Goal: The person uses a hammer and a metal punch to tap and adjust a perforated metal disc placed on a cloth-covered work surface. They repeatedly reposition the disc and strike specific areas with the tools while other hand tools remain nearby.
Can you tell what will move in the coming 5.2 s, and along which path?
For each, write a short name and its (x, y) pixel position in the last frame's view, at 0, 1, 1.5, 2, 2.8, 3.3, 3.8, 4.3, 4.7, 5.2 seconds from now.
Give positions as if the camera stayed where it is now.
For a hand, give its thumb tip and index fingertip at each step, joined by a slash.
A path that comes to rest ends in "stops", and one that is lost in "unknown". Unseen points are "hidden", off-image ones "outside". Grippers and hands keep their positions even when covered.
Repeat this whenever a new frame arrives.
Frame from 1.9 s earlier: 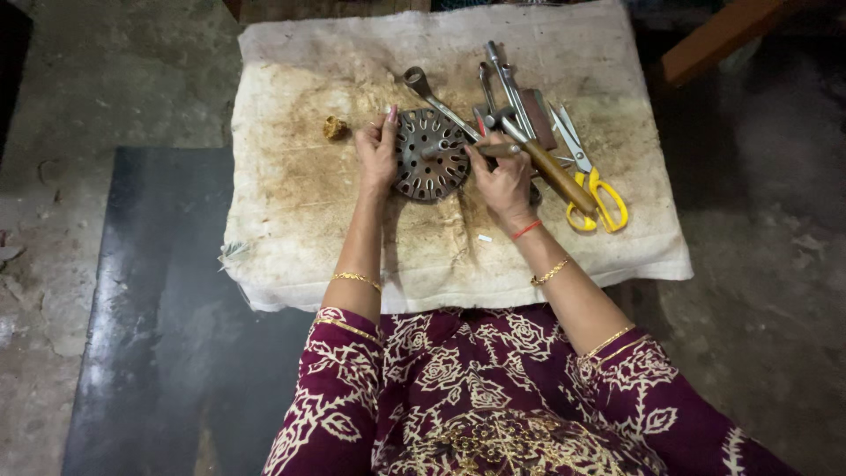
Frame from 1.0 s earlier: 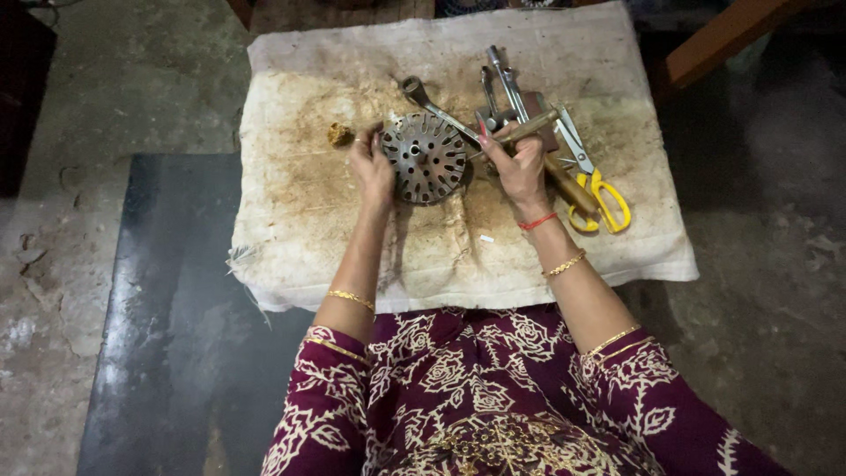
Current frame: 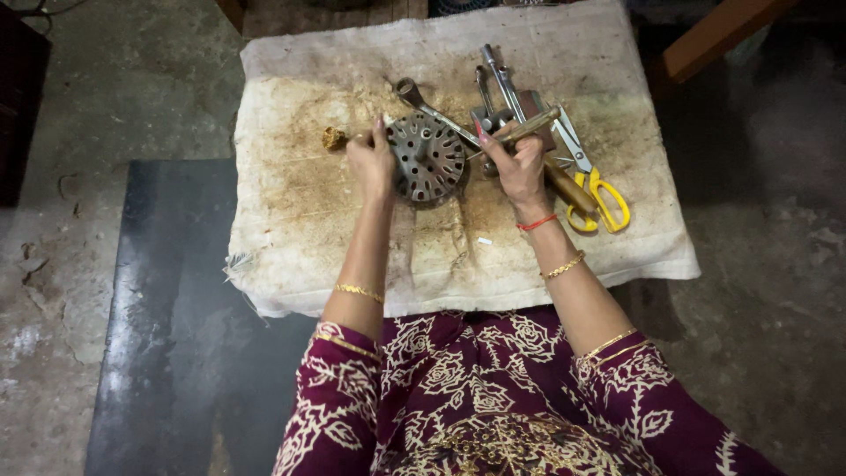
wooden-handled metal punch: (521, 131) (508, 136) (502, 136) (494, 129) (493, 140) (513, 137) (502, 144) (502, 147) (498, 152) (494, 148)
right hand: (483, 139)/(489, 148) (474, 140)/(482, 144) (470, 140)/(480, 143) (466, 139)/(475, 144) (462, 146)/(471, 148) (476, 146)/(484, 155) (469, 155)/(482, 160) (468, 155)/(483, 163) stops

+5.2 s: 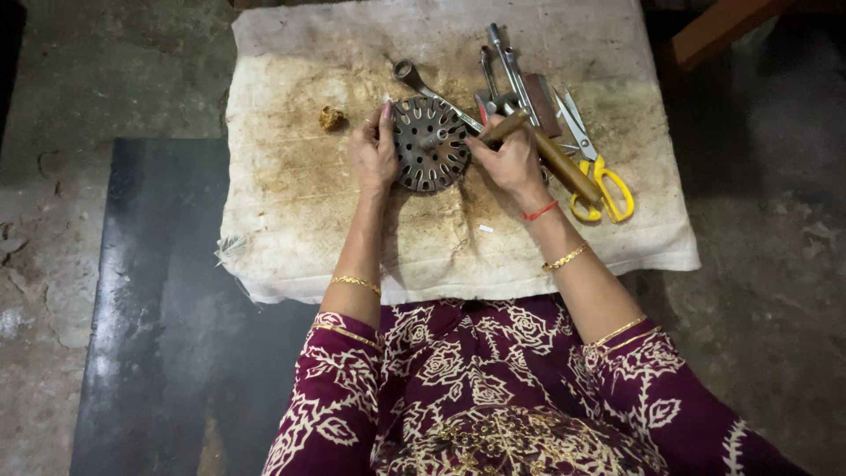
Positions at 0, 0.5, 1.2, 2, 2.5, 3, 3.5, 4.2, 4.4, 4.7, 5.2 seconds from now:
wooden-handled metal punch: (500, 130) (499, 130) (507, 169) (487, 179) (511, 168) stops
left hand: (386, 111)/(386, 103) (387, 112)/(387, 105) (383, 114)/(383, 104) (386, 116)/(386, 106) (382, 98)/(389, 110) (378, 116)/(377, 114) (371, 144)/(374, 143) (380, 114)/(384, 123) stops
right hand: (469, 142)/(487, 150) (467, 140)/(483, 146) (469, 165)/(475, 173) (454, 175)/(468, 181) (478, 161)/(484, 174) (477, 159)/(486, 170) (478, 161)/(486, 168) (488, 160)/(487, 157) (483, 163)/(482, 160) stops

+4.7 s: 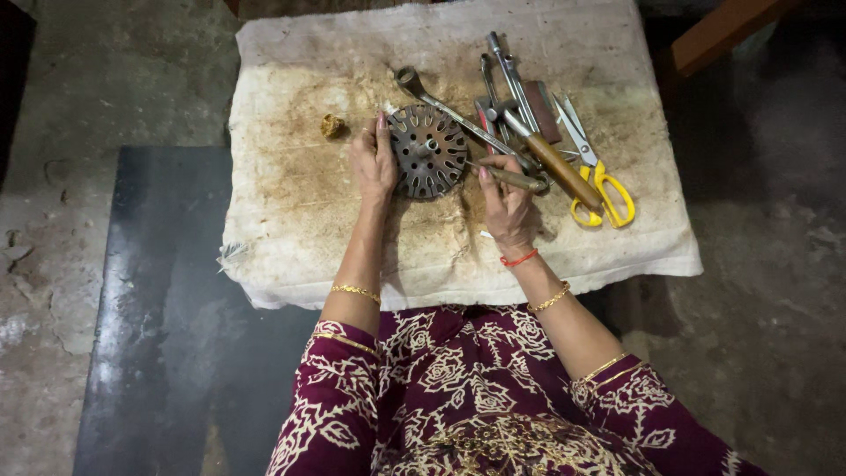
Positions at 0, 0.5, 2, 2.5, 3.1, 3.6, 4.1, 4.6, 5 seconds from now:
wooden-handled metal punch: (509, 176) (511, 176) (499, 158) (494, 134) (497, 131) (496, 127) (516, 162) (512, 174) (508, 181)
left hand: (380, 120)/(387, 127) (383, 121)/(387, 128) (384, 118)/(386, 117) (383, 115)/(389, 122) (383, 118)/(387, 113) (383, 117)/(387, 117) (386, 122)/(384, 110) (385, 120)/(389, 120) (384, 121)/(388, 127)
right hand: (483, 170)/(482, 166) (483, 170)/(482, 166) (475, 161)/(480, 160) (475, 154)/(480, 153) (474, 150)/(477, 148) (474, 149)/(477, 150) (484, 167)/(484, 166) (479, 175)/(480, 173) (473, 178)/(478, 176)

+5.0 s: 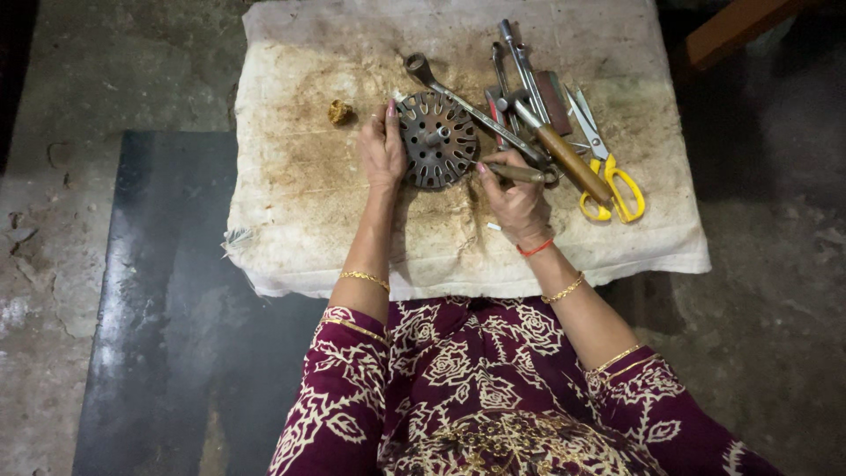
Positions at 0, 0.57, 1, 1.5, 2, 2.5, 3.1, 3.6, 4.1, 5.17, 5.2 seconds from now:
wooden-handled metal punch: (516, 172) (509, 162) (514, 145) (510, 140) (537, 151) (520, 159) (527, 155) (532, 153) (538, 144) (521, 150) (522, 150)
left hand: (390, 107)/(394, 113) (392, 105)/(393, 105) (393, 106)/(394, 103) (390, 104)/(396, 108) (379, 105)/(384, 103) (386, 95)/(385, 100) (381, 133)/(378, 122) (383, 94)/(392, 106) (394, 95)/(405, 87) stops
right hand: (480, 168)/(485, 166) (480, 164)/(482, 162) (481, 157)/(484, 156) (481, 150)/(484, 152) (501, 147)/(501, 154) (488, 155)/(492, 156) (492, 151)/(496, 154) (498, 145)/(503, 148) (512, 136)/(510, 134) (495, 142)/(495, 149) (495, 143)/(494, 151)

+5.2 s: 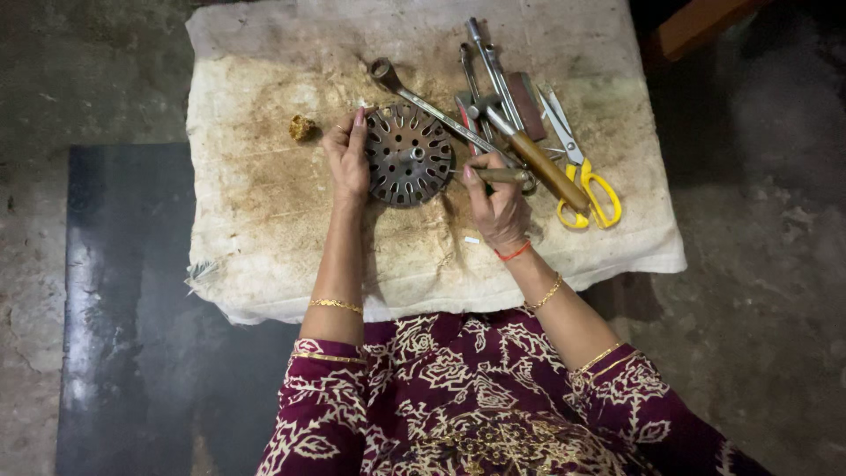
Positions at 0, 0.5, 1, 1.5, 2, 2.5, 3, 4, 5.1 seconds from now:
wooden-handled metal punch: (494, 175) (488, 174) (486, 174) (484, 159) (482, 152) (489, 187) (487, 183) (481, 182) (472, 197)
right hand: (467, 169)/(467, 175) (460, 170)/(462, 174) (461, 171)/(461, 174) (455, 164)/(456, 170) (456, 161)/(454, 169) (460, 180)/(460, 180) (458, 181)/(458, 189) (450, 180)/(451, 185) (442, 188)/(446, 193)

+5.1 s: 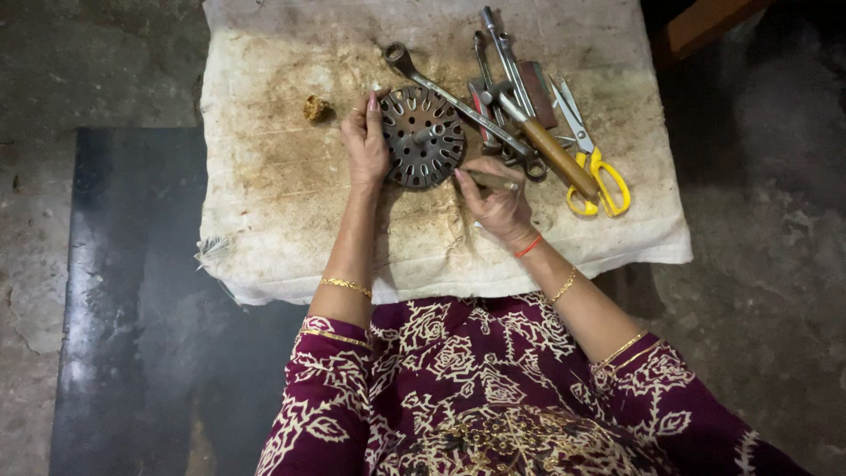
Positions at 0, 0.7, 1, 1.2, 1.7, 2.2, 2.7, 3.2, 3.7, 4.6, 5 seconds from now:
wooden-handled metal punch: (488, 180) (503, 163) (506, 162) (507, 165) (494, 181) (491, 180) (490, 181) (488, 181) (457, 194) (479, 175) (475, 184)
right hand: (457, 171)/(461, 176) (470, 164)/(465, 165) (474, 158)/(467, 163) (474, 161)/(469, 163) (461, 176)/(462, 181) (457, 180)/(460, 180) (453, 181)/(459, 179) (452, 184)/(459, 183) (431, 192)/(444, 191) (447, 173)/(445, 182) (447, 179)/(442, 185)

